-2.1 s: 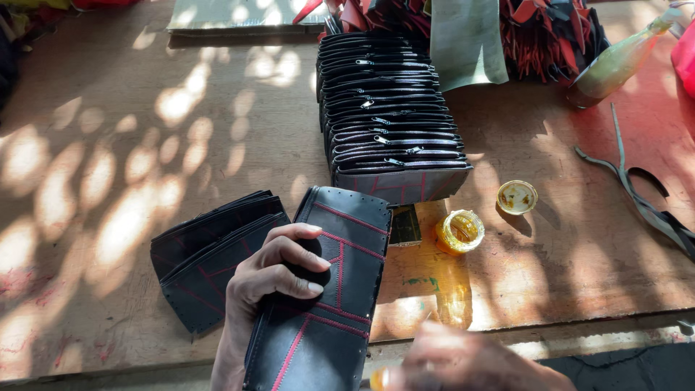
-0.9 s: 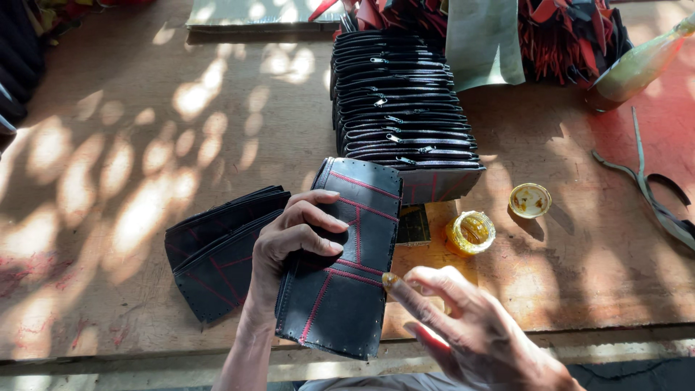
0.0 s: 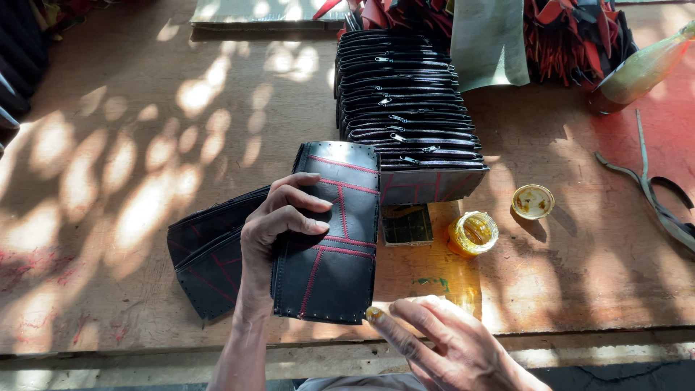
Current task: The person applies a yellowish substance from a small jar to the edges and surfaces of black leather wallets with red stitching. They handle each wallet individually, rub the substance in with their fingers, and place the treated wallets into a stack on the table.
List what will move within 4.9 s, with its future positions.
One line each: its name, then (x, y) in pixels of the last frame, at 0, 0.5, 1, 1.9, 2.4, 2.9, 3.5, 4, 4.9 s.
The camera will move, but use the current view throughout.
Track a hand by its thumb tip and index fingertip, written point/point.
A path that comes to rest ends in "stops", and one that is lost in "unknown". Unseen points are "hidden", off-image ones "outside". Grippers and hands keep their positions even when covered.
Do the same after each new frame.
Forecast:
black leather wallet with red stitching: (329, 232) (330, 236) (205, 228) (337, 251) (343, 249) (350, 252) (352, 233) (351, 233) (346, 240)
left hand: (337, 250)/(327, 234) (338, 254)/(328, 238) (195, 260)/(239, 227) (339, 280)/(347, 245) (336, 271)/(354, 249) (344, 272)/(360, 250) (344, 251)/(352, 241) (348, 249)/(355, 231) (348, 264)/(358, 237)
right hand: (411, 350)/(377, 316) (416, 353)/(388, 328) (491, 284)/(496, 226) (518, 279)/(516, 232) (457, 346)/(505, 224) (417, 344)/(421, 229) (398, 326)/(384, 272) (423, 294)/(397, 271) (432, 300)/(405, 265)

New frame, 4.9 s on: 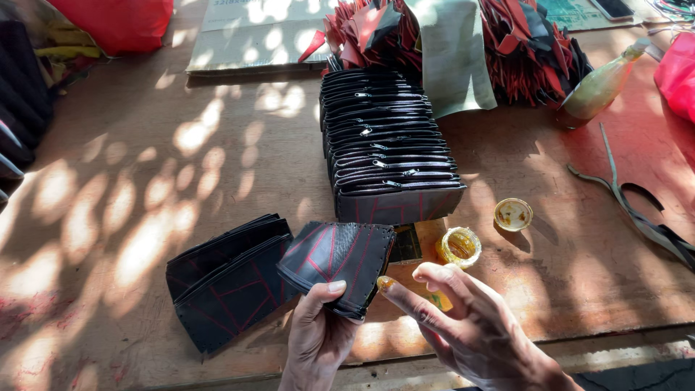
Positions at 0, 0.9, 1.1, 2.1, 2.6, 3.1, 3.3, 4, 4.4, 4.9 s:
black leather wallet with red stitching: (337, 263) (320, 271) (305, 267) (299, 258) (302, 257) (308, 251) (309, 249) (303, 244) (255, 272) (267, 312)
left hand: (340, 286)/(349, 258) (335, 302)/(329, 260) (334, 303)/(324, 264) (333, 297)/(320, 260) (337, 297)/(321, 256) (341, 285)/(328, 250) (341, 285)/(328, 250) (336, 275)/(323, 253) (289, 284)/(309, 249) (287, 266)/(294, 281)
right hand: (422, 314)/(391, 282) (423, 309)/(413, 260) (431, 303)/(421, 257) (433, 317)/(405, 286) (436, 314)/(409, 284) (448, 315)/(415, 294) (444, 314)/(419, 284) (437, 327)/(409, 309) (494, 289)/(472, 252) (431, 338)/(431, 275)

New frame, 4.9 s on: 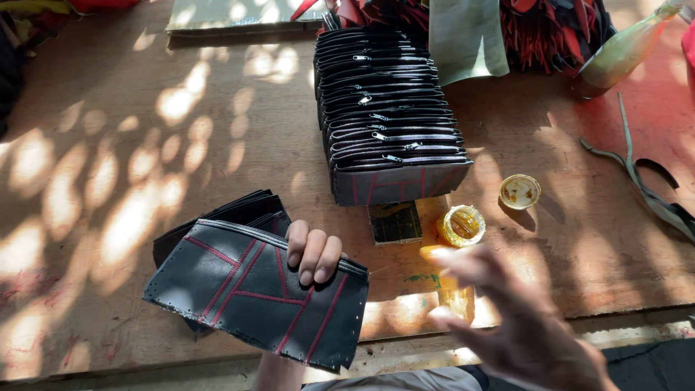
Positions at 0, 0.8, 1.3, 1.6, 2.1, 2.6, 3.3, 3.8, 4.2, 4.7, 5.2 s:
black leather wallet with red stitching: (261, 293) (259, 295) (256, 290) (251, 281) (249, 275) (246, 266) (213, 236) (412, 184) (413, 189) (401, 192) (401, 192)
black leather wallet with red stitching: (199, 327) (199, 327) (199, 327) (199, 327) (199, 327) (199, 327) (199, 327) (199, 327) (199, 327) (199, 327) (245, 263)
left hand: (281, 246)/(289, 261) (284, 239)/(294, 261) (281, 230)/(293, 254) (275, 223)/(287, 246) (274, 217)/(286, 241) (270, 212)/(280, 232) (235, 223)/(257, 202) (390, 186)/(394, 172) (403, 190)/(407, 178) (375, 165)/(384, 155) (274, 243)/(261, 211)
right hand: (433, 320)/(435, 256) (410, 353)/(396, 286) (410, 357)/(387, 285) (403, 372)/(372, 340) (403, 327)/(384, 274) (405, 326)/(378, 298) (404, 339)/(381, 323) (399, 344)/(403, 343) (422, 367)/(388, 344) (419, 370)/(390, 348) (447, 254)/(514, 189)

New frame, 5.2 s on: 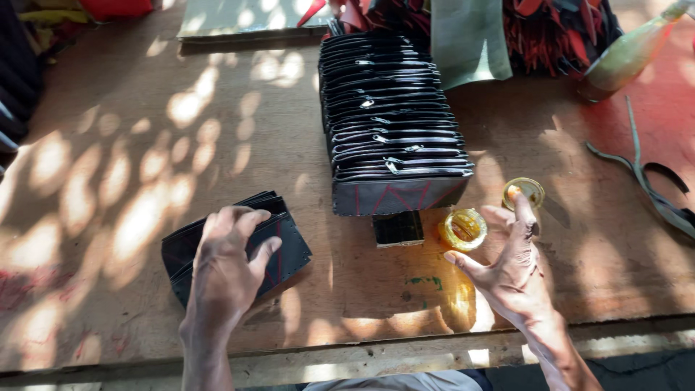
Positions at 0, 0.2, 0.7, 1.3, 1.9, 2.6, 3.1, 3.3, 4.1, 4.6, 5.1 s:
black leather wallet with red stitching: (248, 264) (244, 265) (298, 293) (343, 273) (373, 281) (362, 276) (339, 267) (340, 267) (340, 266) (327, 277) (250, 268)
small open jar of yellow substance: (463, 230) (470, 236) (486, 247) stops
left hand: (278, 244)/(265, 213) (286, 273)/(256, 213) (295, 294)/(278, 267) (340, 262)/(336, 228) (370, 258)/(375, 246) (373, 257)/(353, 222) (352, 272)/(347, 253) (355, 274)/(350, 254) (353, 284)/(350, 265) (339, 280)/(315, 254) (222, 296)/(258, 259)
right hand: (450, 258)/(517, 192) (460, 255)/(514, 201) (499, 300)/(495, 249) (508, 303)/(506, 260) (444, 314)/(432, 256) (459, 263)/(439, 220) (398, 373)/(397, 250) (392, 373)/(389, 252) (489, 371)/(386, 260) (449, 252)/(499, 175) (490, 288)/(472, 243)

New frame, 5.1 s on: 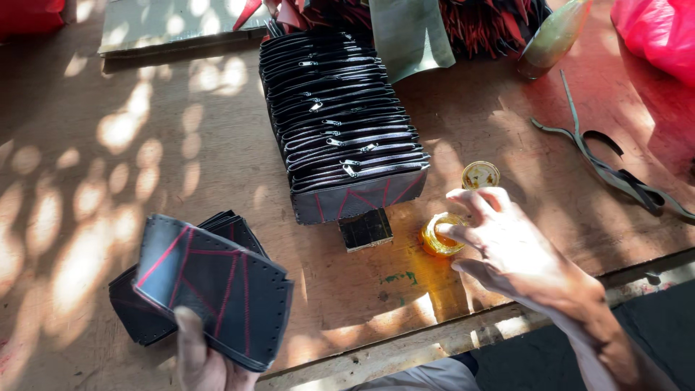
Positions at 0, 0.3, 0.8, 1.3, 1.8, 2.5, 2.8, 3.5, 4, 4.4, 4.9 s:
black leather wallet with red stitching: (214, 291) (251, 280) (262, 270) (261, 283) (254, 292) (255, 313) (278, 313) (197, 276) (285, 290) (297, 291) (310, 296)
left hand: (188, 325)/(224, 278) (269, 322)/(261, 278) (310, 291)/(288, 259) (317, 294)/(296, 268) (307, 292)/(288, 272) (302, 282)/(294, 265) (304, 303)/(302, 280) (189, 300)/(186, 267) (270, 284)/(290, 265) (275, 271)/(300, 254) (294, 278)/(323, 253)
right hand: (460, 269)/(438, 229) (473, 271)/(457, 227) (467, 305)/(491, 231) (395, 326)/(383, 249) (395, 323)/(386, 238) (463, 302)/(375, 234) (417, 333)/(359, 243) (469, 267)/(458, 221) (472, 267)/(457, 227) (465, 276)/(486, 215) (455, 272)/(467, 224)

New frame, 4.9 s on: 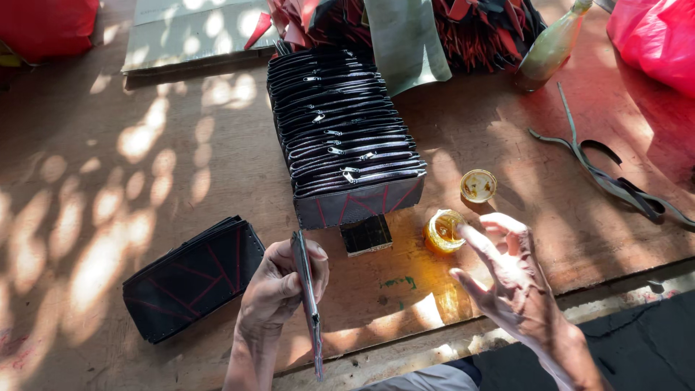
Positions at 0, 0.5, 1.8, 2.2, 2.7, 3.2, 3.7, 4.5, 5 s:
black leather wallet with red stitching: (309, 299) (330, 315) (324, 290) (321, 290) (325, 312) (322, 322) (307, 313) (299, 312) (291, 309)
left hand: (294, 281)/(323, 257) (320, 299)/(348, 270) (323, 266)/(344, 244) (321, 268)/(343, 246) (325, 285)/(345, 255) (318, 300)/(351, 274) (329, 290)/(352, 262) (328, 286)/(349, 263) (321, 282)/(342, 262)
right hand: (454, 278)/(464, 230) (463, 363)/(458, 264) (387, 313)/(367, 277) (395, 302)/(357, 287) (396, 283)/(363, 258) (381, 290)/(364, 252) (408, 287)/(377, 261) (427, 270)/(387, 260) (420, 286)/(388, 269)

